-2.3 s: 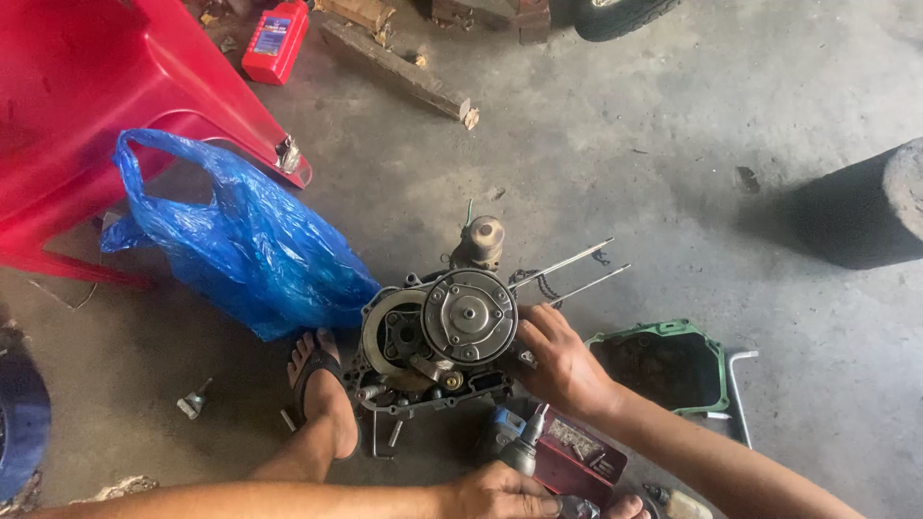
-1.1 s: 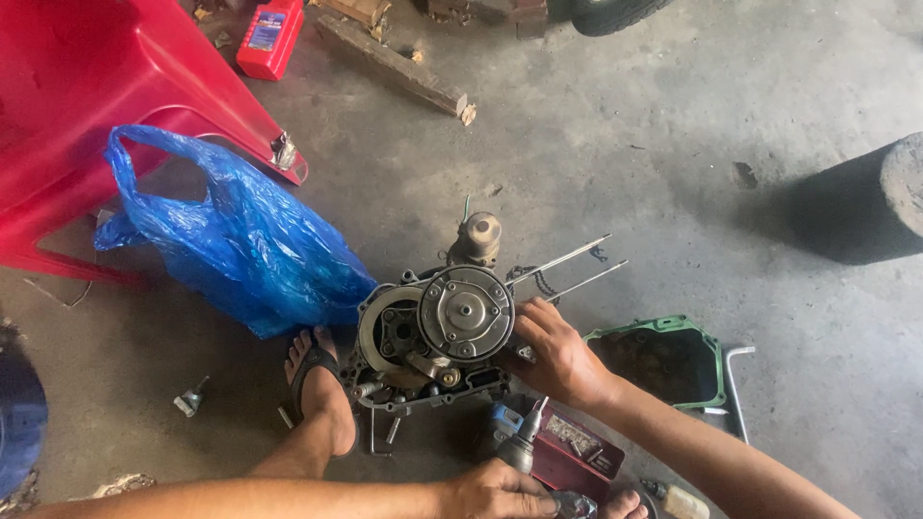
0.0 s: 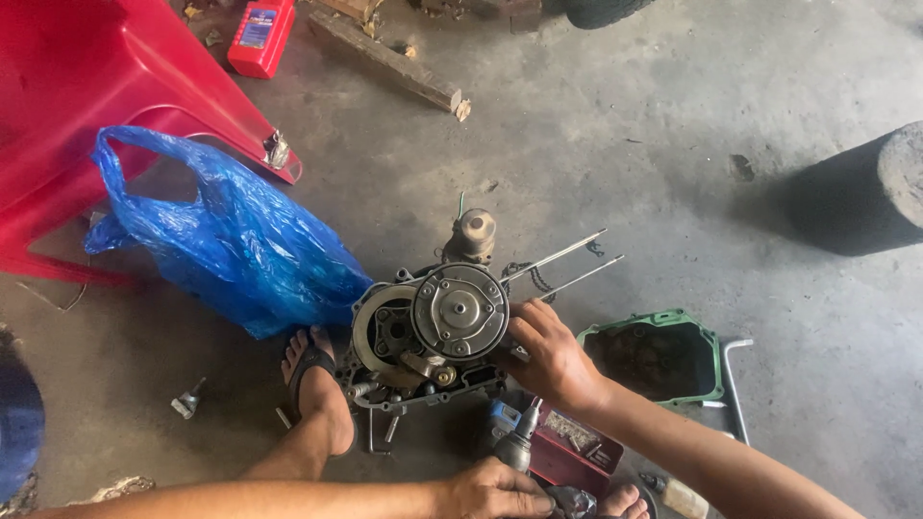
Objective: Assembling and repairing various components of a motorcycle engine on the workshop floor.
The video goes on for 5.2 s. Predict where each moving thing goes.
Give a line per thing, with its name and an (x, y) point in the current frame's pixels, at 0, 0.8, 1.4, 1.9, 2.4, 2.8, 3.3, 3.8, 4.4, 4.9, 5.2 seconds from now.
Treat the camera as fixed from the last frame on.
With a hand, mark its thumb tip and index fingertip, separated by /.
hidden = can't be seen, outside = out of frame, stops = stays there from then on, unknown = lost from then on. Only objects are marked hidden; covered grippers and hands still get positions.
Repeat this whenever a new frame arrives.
motorcycle engine crankcase with clutch and long studs: (431, 330) (431, 330) (431, 330) (431, 330) (431, 330) (440, 321) (455, 296) (449, 295) stops
left hand: (542, 504)/(546, 515) (541, 504)/(547, 510) (538, 506)/(544, 511) (537, 507)/(542, 514) (535, 504)/(541, 512) (517, 492)/(546, 487) (484, 322)/(498, 284) (477, 316)/(495, 287) (484, 310)/(505, 289) (486, 312)/(498, 290) (484, 312)/(496, 285)
right hand: (496, 361)/(493, 324) (496, 357)/(501, 324) (513, 350)/(493, 327) (517, 351)/(490, 332) (502, 364)/(487, 327) (526, 344)/(521, 304) (510, 311)/(493, 298) (491, 308)/(475, 308) (490, 304)/(474, 304) (488, 291)/(476, 288) (488, 292)/(477, 288)

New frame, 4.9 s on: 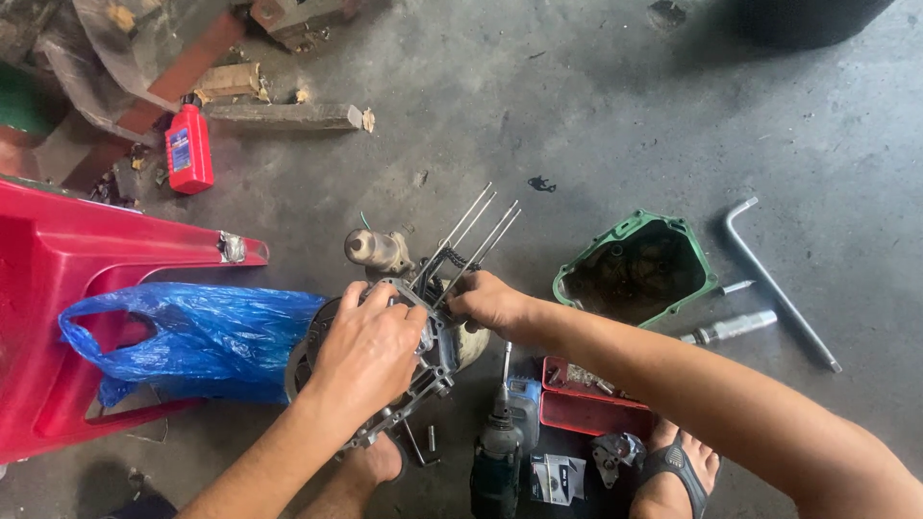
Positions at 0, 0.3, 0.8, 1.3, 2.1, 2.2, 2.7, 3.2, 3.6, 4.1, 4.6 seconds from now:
motorcycle engine crankcase with clutch and long studs: (385, 345) (383, 345) (384, 347) (384, 349) (386, 346) (385, 347) (386, 348) (385, 348) (387, 347) (385, 348) (369, 363)
left hand: (410, 352)/(412, 326) (410, 351)/(410, 321) (406, 352)/(410, 326) (412, 350)/(411, 327) (404, 343)/(409, 326) (405, 344)/(409, 326) (403, 344)/(409, 324) (404, 343)/(409, 325) (407, 344)/(410, 325) (401, 344)/(412, 320) (372, 324)/(374, 286)
right hand: (449, 308)/(444, 307) (451, 308)/(444, 308) (450, 310)/(444, 310) (453, 315)/(447, 314) (453, 310)/(445, 311) (447, 311)/(441, 313) (455, 310)/(447, 312) (453, 307)/(447, 308) (454, 310)/(448, 312) (459, 308)/(452, 306) (464, 366)/(417, 353)

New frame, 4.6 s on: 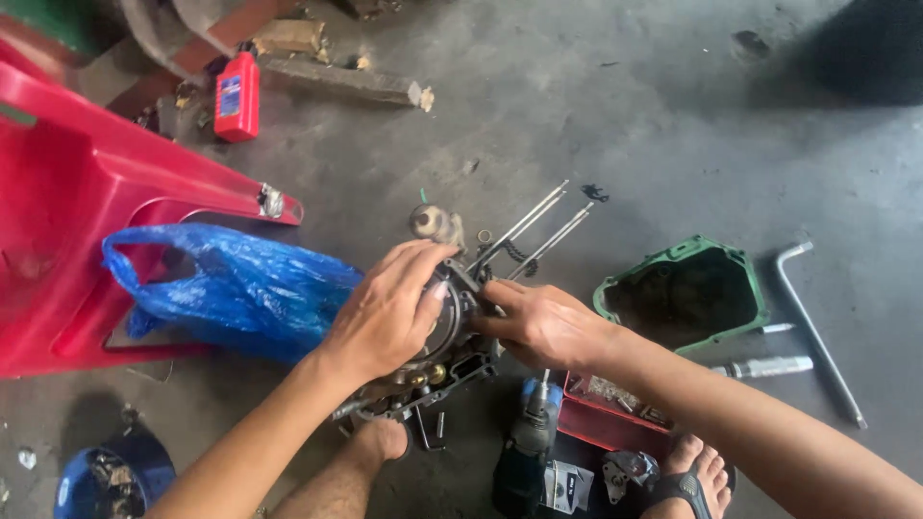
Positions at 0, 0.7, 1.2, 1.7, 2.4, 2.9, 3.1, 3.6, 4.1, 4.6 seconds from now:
motorcycle engine crankcase with clutch and long studs: (421, 326) (409, 335) (425, 327) (427, 329) (419, 325) (415, 329) (411, 330) (387, 342) (399, 347) (428, 328)
left hand: (440, 286)/(447, 248) (422, 281)/(425, 237) (424, 281)/(422, 233) (423, 277)/(420, 228) (424, 278)/(431, 250) (425, 280)/(431, 257) (427, 280)/(432, 257) (518, 383)/(541, 340) (465, 278)/(454, 263) (465, 257)/(456, 248)
right hand: (511, 346)/(467, 324) (483, 354)/(461, 289) (549, 331)/(533, 271) (598, 358)/(598, 328) (621, 358)/(610, 334) (596, 336)/(599, 327) (624, 337)/(619, 335) (554, 348)/(548, 346) (528, 289)/(539, 300) (497, 274)/(493, 255)

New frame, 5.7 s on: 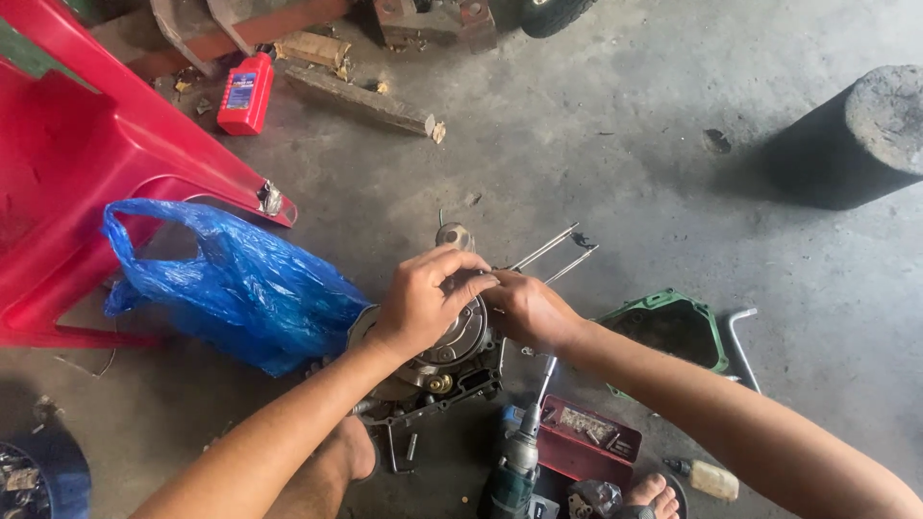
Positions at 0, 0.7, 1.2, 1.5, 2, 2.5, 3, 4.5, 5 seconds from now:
left hand: (492, 279)/(482, 268) (492, 282)/(483, 272) (492, 284)/(484, 272) (492, 285)/(485, 273) (494, 283)/(485, 270) (494, 288)/(485, 275) (493, 287)/(485, 275) (491, 287)/(494, 254) (501, 315)/(496, 233)
right hand: (493, 317)/(482, 301) (490, 319)/(482, 304) (491, 317)/(487, 307) (492, 321)/(486, 309) (494, 319)/(488, 303) (495, 319)/(492, 306) (491, 317)/(485, 308) (507, 277)/(498, 254) (527, 300)/(518, 279)

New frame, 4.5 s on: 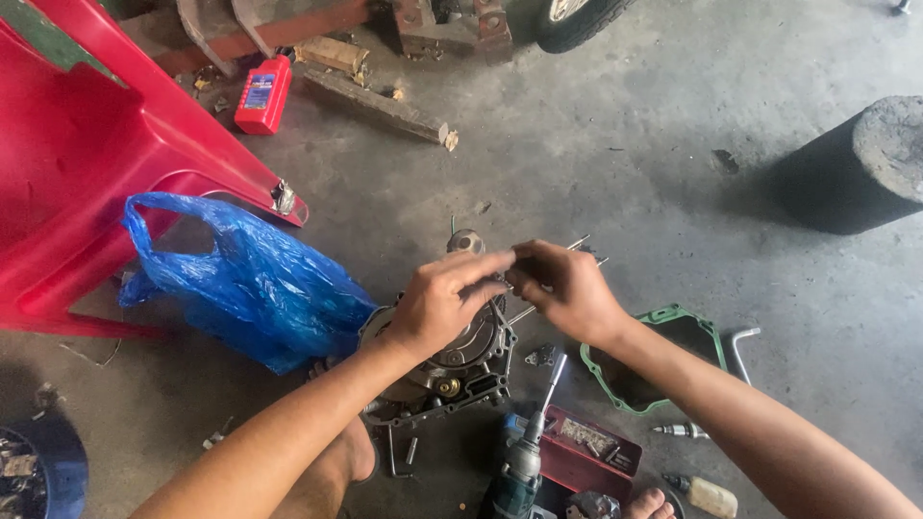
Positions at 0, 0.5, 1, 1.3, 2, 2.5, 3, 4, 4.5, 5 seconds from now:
left hand: (504, 287)/(509, 254) (512, 315)/(512, 234) (496, 276)/(488, 224) (499, 275)/(495, 228) (500, 274)/(499, 236) (502, 274)/(501, 240) (501, 274)/(500, 244) stops
right hand: (517, 279)/(509, 256) (536, 303)/(528, 281) (492, 378)/(479, 361) (492, 378)/(473, 360) (482, 368)/(465, 344) (484, 370)/(469, 347) (485, 370)/(471, 347) (477, 366)/(467, 343) (476, 366)/(462, 341) (475, 366)/(461, 337)

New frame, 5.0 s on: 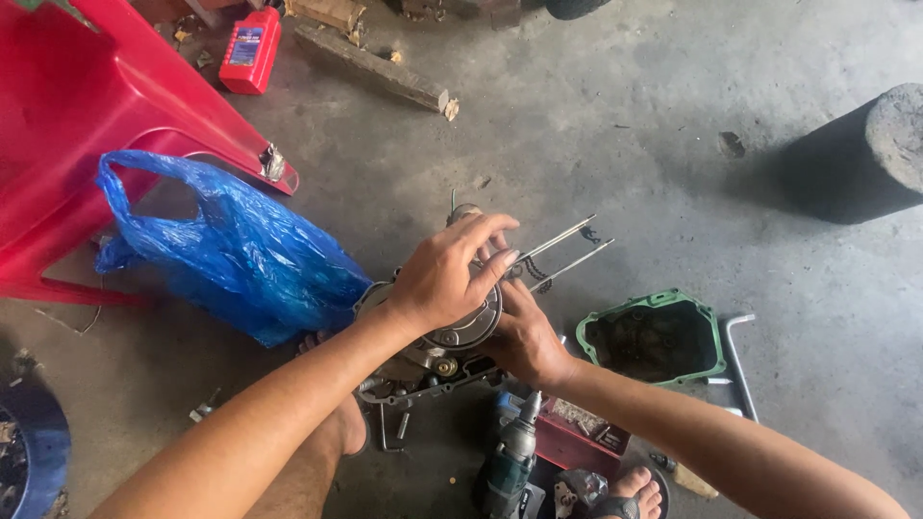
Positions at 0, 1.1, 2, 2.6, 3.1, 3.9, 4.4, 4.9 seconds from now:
motorcycle engine crankcase with clutch and long studs: (431, 324) (432, 327) (431, 327) (431, 326) (431, 328) (432, 329) (435, 326) (464, 320)
right hand: (475, 345)/(462, 315) (488, 355)/(466, 323) (490, 359)/(470, 333) (478, 347)/(462, 316) (479, 350)/(463, 316) (488, 355)/(461, 312) (483, 355)/(464, 314) (558, 340)/(565, 336)

